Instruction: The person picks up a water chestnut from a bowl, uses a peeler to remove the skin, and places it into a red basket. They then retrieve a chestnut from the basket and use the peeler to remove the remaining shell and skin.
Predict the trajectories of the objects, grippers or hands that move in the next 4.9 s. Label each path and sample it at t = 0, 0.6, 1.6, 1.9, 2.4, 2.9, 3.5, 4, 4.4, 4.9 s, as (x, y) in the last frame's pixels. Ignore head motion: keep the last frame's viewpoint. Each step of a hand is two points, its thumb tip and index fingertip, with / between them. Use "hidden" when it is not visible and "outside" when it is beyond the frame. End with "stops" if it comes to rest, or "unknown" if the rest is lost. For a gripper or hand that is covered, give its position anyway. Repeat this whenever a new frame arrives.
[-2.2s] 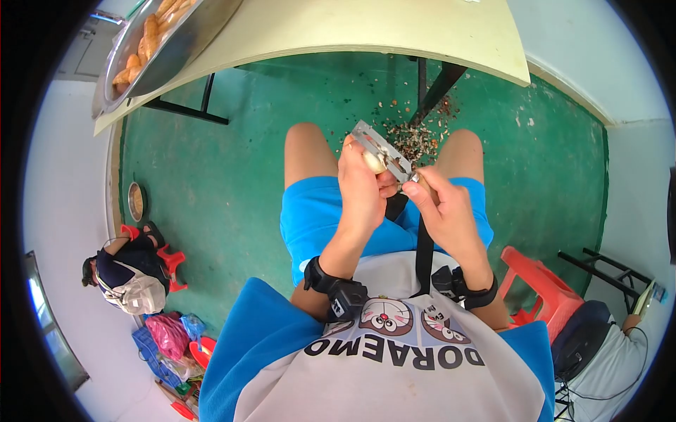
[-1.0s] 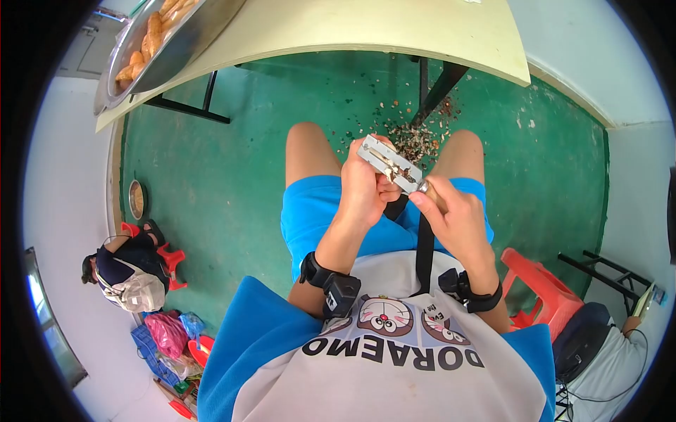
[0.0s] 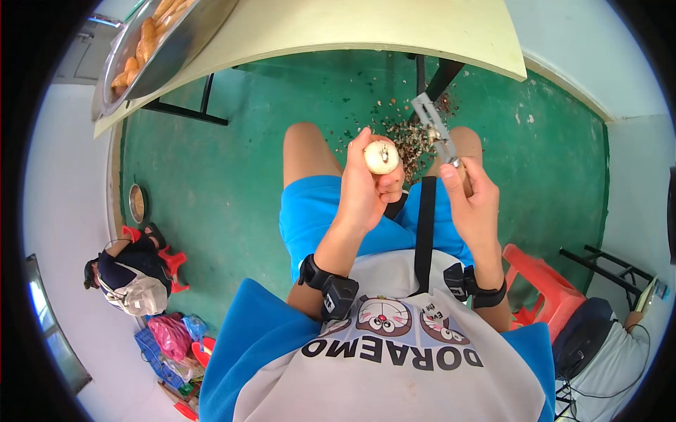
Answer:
pale peeled root vegetable: (381, 157) (377, 151) (382, 139) (386, 137) (379, 141) (413, 161) (421, 169) (422, 166) (419, 157) (404, 159)
metal peeler with wooden handle: (445, 146) (434, 147) (443, 142) (459, 136) (450, 142) (467, 131) (451, 129) (461, 123) (459, 126) (457, 134)
left hand: (363, 129)/(387, 146) (404, 137)/(384, 143) (408, 127)/(393, 127) (375, 114)/(396, 116) (347, 109)/(397, 130) (399, 123)/(424, 136) (406, 127)/(429, 140) (413, 133)/(424, 131) (439, 170)/(430, 132) (378, 133)/(418, 149)
right hand: (444, 166)/(451, 166) (438, 171)/(457, 155) (446, 165)/(465, 153) (453, 160)/(471, 153) (444, 167)/(449, 164) (437, 163)/(434, 161) (425, 166)/(427, 154) (434, 160)/(429, 149) (440, 156)/(431, 154) (431, 163)/(419, 167)

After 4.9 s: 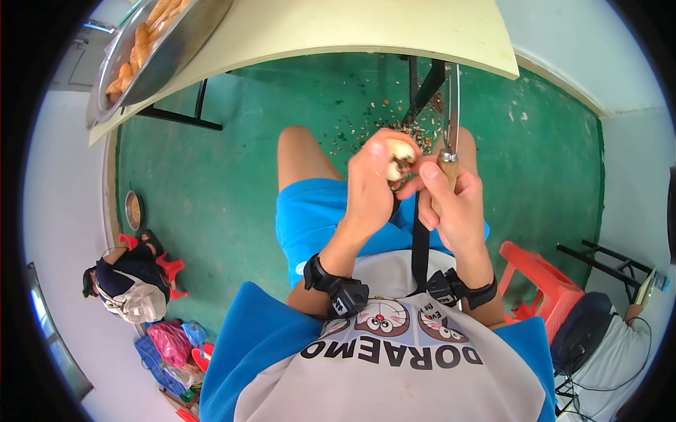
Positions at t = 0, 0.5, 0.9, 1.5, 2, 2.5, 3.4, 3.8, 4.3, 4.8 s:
pale peeled root vegetable: (399, 161) (368, 140) (369, 144) (373, 146) (377, 158) (384, 171) (353, 151) stops
metal peeler with wooden handle: (451, 135) (386, 170) (391, 176) (396, 173) (400, 159) (449, 129) (408, 178) (403, 194) (409, 188) (404, 197)
left hand: (373, 136)/(413, 151) (333, 120)/(376, 136) (326, 128)/(373, 136) (336, 127)/(375, 135) (350, 131)/(374, 145) (357, 138)/(376, 153) (325, 122)/(372, 152) (326, 124)/(364, 157) (333, 128)/(369, 156) (332, 124)/(343, 136)
right hand: (426, 165)/(414, 168) (400, 188)/(407, 187) (404, 192)/(414, 191) (401, 191)/(422, 194) (405, 181)/(421, 189) (452, 145)/(452, 161) (420, 194)/(427, 194) (423, 205)/(429, 203) (421, 207)/(434, 207) (424, 212)/(434, 208)

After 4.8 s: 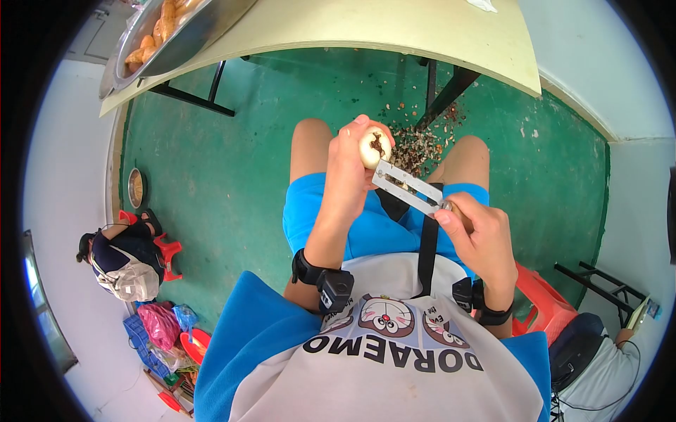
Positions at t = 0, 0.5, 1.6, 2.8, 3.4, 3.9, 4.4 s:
metal peeler with wooden handle: (423, 196) (423, 196) (432, 185) (416, 202) (417, 203) (419, 206) (419, 209)
left hand: (362, 115)/(370, 130) (363, 116)/(377, 135) (365, 123)/(397, 153) (351, 127)/(389, 141) (356, 122)/(389, 137) (357, 125)/(394, 144) (361, 130)/(396, 150)
right hand: (441, 213)/(450, 210) (438, 213)/(453, 215) (436, 206)/(449, 194) (424, 222)/(430, 221) (428, 224)/(434, 222) (430, 227)/(439, 226) (432, 229)/(435, 234)

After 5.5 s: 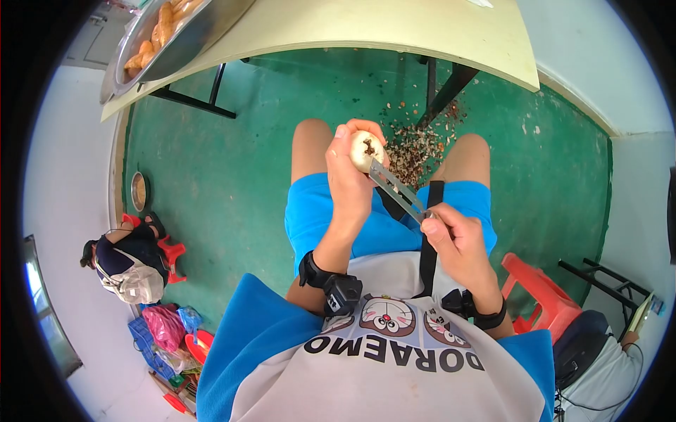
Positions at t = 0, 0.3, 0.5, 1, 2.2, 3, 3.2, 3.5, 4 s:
metal peeler with wooden handle: (410, 200) (412, 198) (415, 199) (439, 178) (415, 198) (411, 204) stops
left hand: (339, 121)/(380, 139) (349, 125)/(383, 141) (355, 126)/(390, 146) (351, 120)/(387, 132) (343, 118)/(398, 135) (345, 121)/(393, 136) (346, 118)/(389, 132) (344, 119)/(393, 137) (354, 126)/(391, 136)
right hand: (420, 223)/(424, 226) (428, 220)/(431, 227) (431, 218)/(433, 233) (441, 203)/(443, 203) (424, 219)/(433, 221) (421, 225)/(430, 224) (422, 223)/(428, 224) (424, 222)/(431, 225) (423, 222)/(425, 229)

